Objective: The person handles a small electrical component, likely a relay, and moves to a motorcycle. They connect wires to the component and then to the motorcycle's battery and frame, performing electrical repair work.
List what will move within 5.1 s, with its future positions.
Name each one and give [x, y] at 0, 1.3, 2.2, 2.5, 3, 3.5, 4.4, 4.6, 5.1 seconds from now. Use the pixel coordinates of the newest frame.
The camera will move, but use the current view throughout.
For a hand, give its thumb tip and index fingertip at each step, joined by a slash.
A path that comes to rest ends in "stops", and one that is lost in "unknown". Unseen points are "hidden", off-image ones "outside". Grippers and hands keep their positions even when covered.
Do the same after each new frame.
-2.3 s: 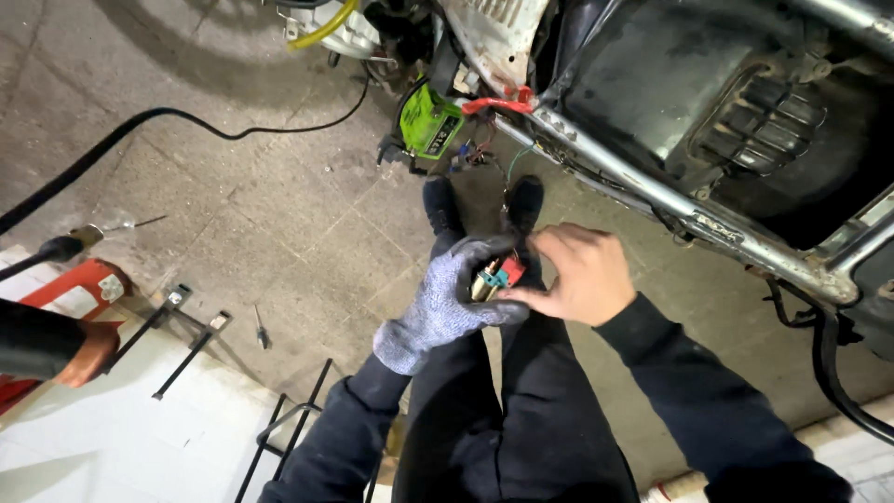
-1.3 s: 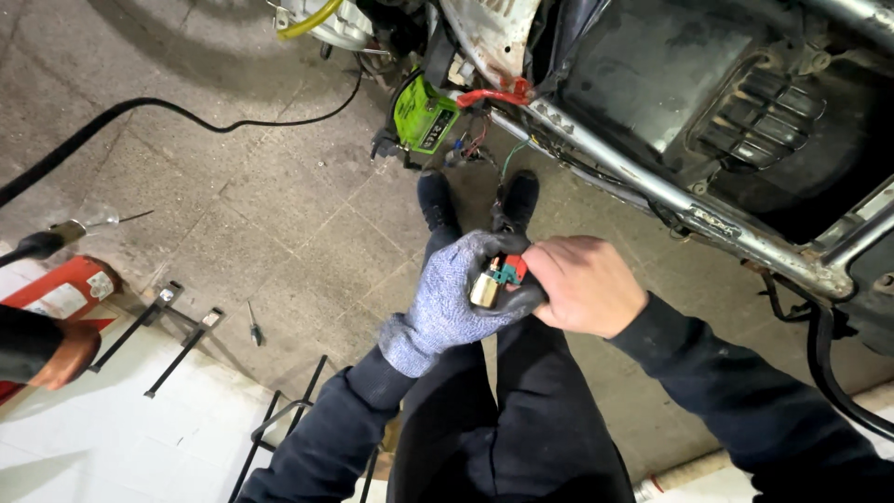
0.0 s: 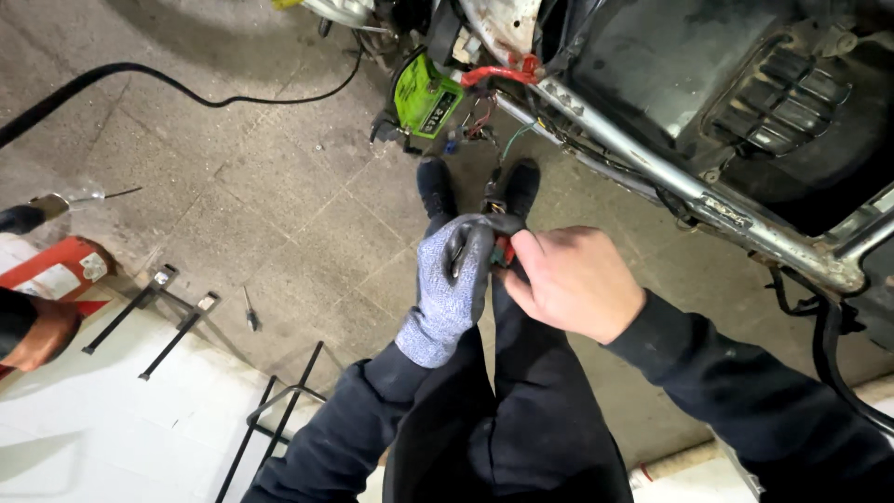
starter relay with red connector: [501, 251] [498, 256] [502, 235] [482, 234] [493, 238] [494, 247] [508, 243] [518, 258] [505, 253]
left hand: [490, 231]/[503, 229] [488, 252]/[492, 236] [477, 220]/[514, 197] [459, 213]/[466, 171] [464, 210]/[488, 182] [462, 210]/[500, 217] [486, 219]/[515, 209] [501, 259]/[509, 227] [512, 277]/[493, 235]
right hand: [501, 277]/[524, 253] [501, 277]/[507, 256] [486, 277]/[536, 206] [489, 255]/[518, 211] [505, 246]/[536, 215] [500, 260]/[539, 238] [518, 261]/[539, 240] [529, 275]/[547, 248] [522, 259]/[517, 237]

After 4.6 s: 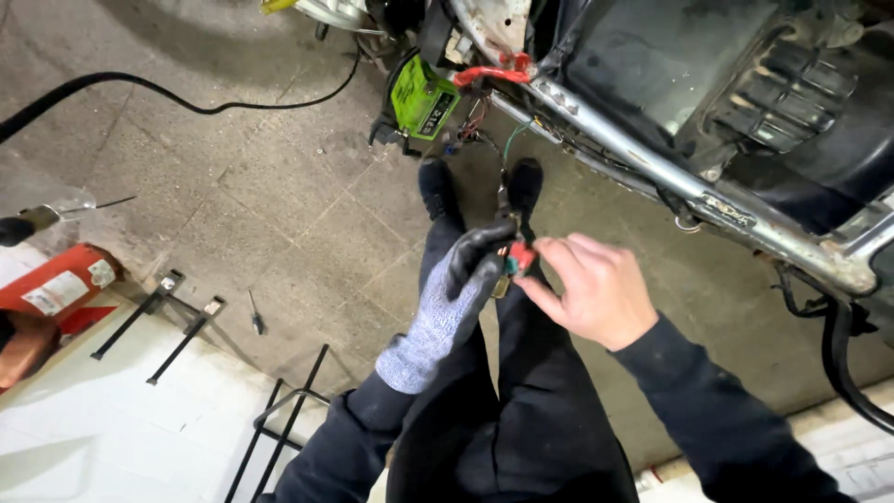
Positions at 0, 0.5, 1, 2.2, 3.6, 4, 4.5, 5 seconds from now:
starter relay with red connector: [511, 263] [500, 257] [501, 258] [553, 236] [469, 254] [488, 273] [497, 250] [499, 241]
small dark grey wired box: [469, 136] [469, 136] [469, 136] [478, 144] [519, 128] [498, 149] [502, 145] [483, 151]
left hand: [494, 264]/[501, 232] [506, 282]/[487, 240] [503, 293]/[473, 232] [492, 162]/[477, 130] [508, 165]/[490, 138] [458, 165]/[451, 138] [509, 169]/[486, 134] [482, 167]/[463, 134]
right hand: [523, 280]/[540, 253] [517, 263]/[512, 240] [514, 265]/[506, 244] [559, 241]/[554, 228] [461, 269]/[465, 250] [500, 279]/[492, 258] [503, 263]/[500, 246] [499, 259]/[509, 235]

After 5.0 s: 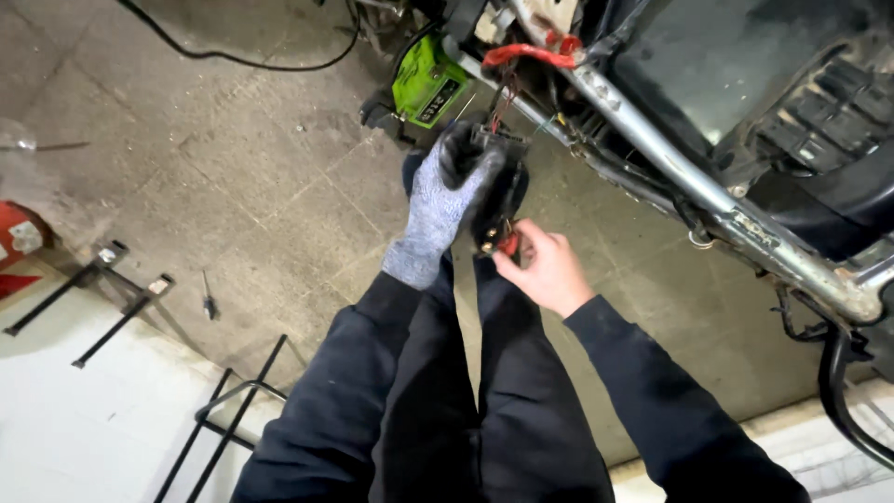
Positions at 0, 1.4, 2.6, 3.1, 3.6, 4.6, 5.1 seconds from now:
starter relay with red connector: [500, 242] [517, 275] [537, 267] [531, 262] [518, 256] [494, 250] [490, 247]
red-taped cable: [531, 52] [531, 52] [509, 40] [498, 46] [581, 28] [749, 82] [642, 69]
left hand: [496, 161]/[477, 123] [422, 198]/[402, 152] [440, 133]/[450, 104] [422, 146]/[448, 116] [477, 183]/[478, 82] [723, 214]/[689, 164] [632, 141]/[612, 110]
right hand: [498, 261]/[511, 236] [535, 282]/[516, 255] [562, 268]/[535, 251] [557, 266]/[534, 245] [538, 265]/[524, 237] [505, 253]/[497, 229] [507, 247]/[501, 226]

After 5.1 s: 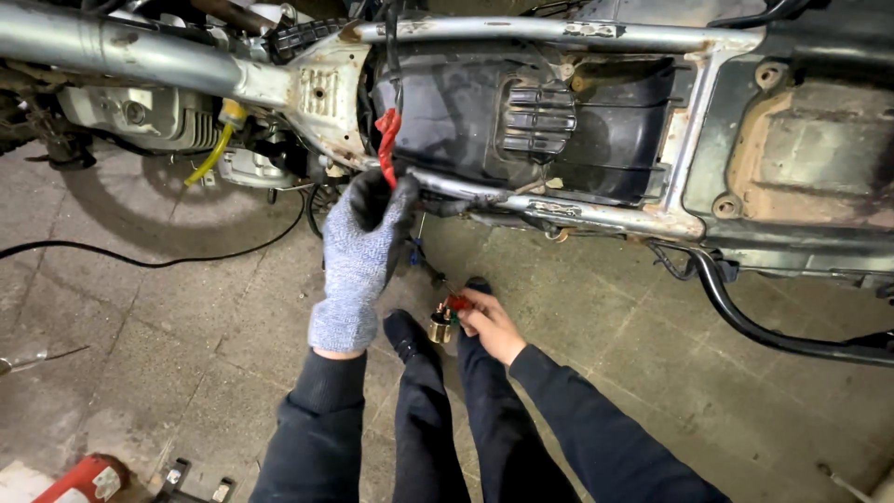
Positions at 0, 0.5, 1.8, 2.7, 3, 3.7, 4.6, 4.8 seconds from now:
starter relay with red connector: [447, 319] [447, 318] [432, 304] [413, 285] [420, 270] [414, 221] stops
green motorcycle battery: [352, 219] [352, 219] [352, 219] [352, 219] [343, 237] [338, 270] [366, 264] [382, 267]
red-taped cable: [387, 142] [452, 131] stops
left hand: [414, 184]/[403, 173] [438, 202]/[420, 172] [390, 362]/[386, 351] [340, 273]/[344, 268] [344, 302]/[352, 299] [361, 346]/[352, 350] [391, 336]/[388, 312] [403, 293]/[411, 287]
right hand: [462, 313]/[452, 298] [464, 313]/[457, 300] [477, 297]/[472, 288] [460, 292]/[457, 278] [461, 281]/[463, 263] [422, 258]/[442, 235] [378, 286]/[400, 261] [368, 286]/[389, 258]

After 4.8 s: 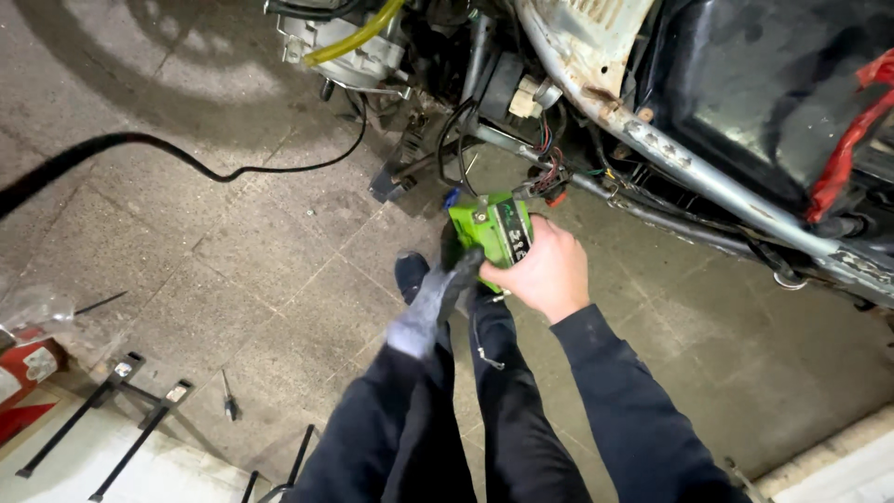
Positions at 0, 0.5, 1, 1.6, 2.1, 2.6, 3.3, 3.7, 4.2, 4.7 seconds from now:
starter relay with red connector: [555, 191] [555, 191] [554, 226] [576, 277] [605, 276] [621, 278] [609, 280] [615, 279] [603, 284] [582, 286]
green motorcycle battery: [493, 238] [478, 236] [482, 249] [494, 237] [509, 188] [539, 157] [533, 173] [529, 160] [532, 154] [536, 148]
left hand: [473, 259]/[475, 249] [462, 241]/[464, 210] [467, 254]/[472, 226] [483, 240]/[470, 189] [486, 212]/[502, 202] [515, 197]/[527, 172] [514, 209]/[518, 185] [519, 173]/[529, 153] [518, 160]/[523, 159] [523, 195]/[520, 177]
right hand: [483, 264]/[513, 233] [502, 265]/[516, 227] [553, 219]/[575, 232] [594, 259]/[589, 267] [623, 257]/[615, 265] [637, 271]/[643, 278] [612, 285]/[621, 285] [626, 277]/[635, 283] [605, 292]/[620, 297] [580, 291]/[598, 298]

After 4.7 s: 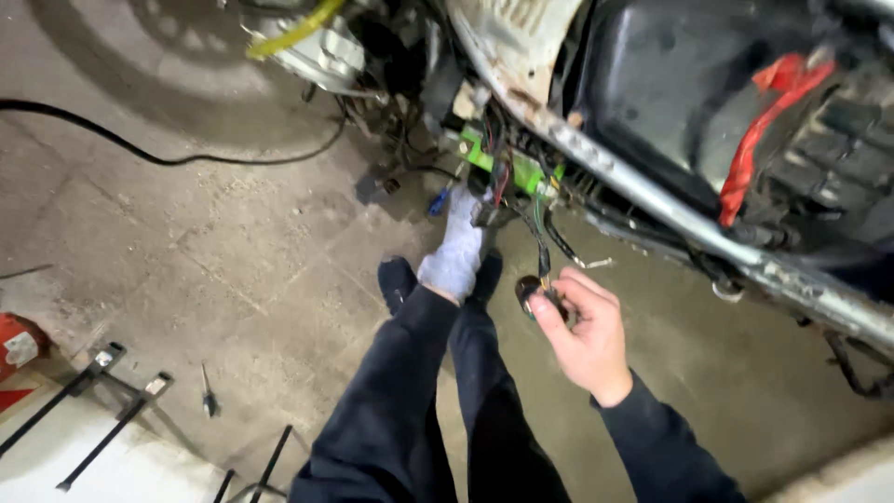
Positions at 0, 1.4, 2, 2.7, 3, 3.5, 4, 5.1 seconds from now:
starter relay with red connector: [534, 295] [535, 308] [548, 330] [542, 333] [530, 331] [542, 332] [528, 295] [529, 191]
left hand: [498, 206]/[496, 188] [515, 306]/[520, 277] [528, 335]/[525, 300] [540, 367]/[529, 310] [528, 366]/[518, 309] [530, 359]/[538, 303] [502, 319]/[518, 272] [477, 254]/[480, 202]
right hand: [534, 300]/[552, 308] [525, 303]/[531, 308] [566, 342]/[567, 313] [569, 344]/[564, 324] [530, 363]/[523, 378] [493, 313]/[491, 327] [485, 208]/[480, 210] [533, 210]/[507, 197]

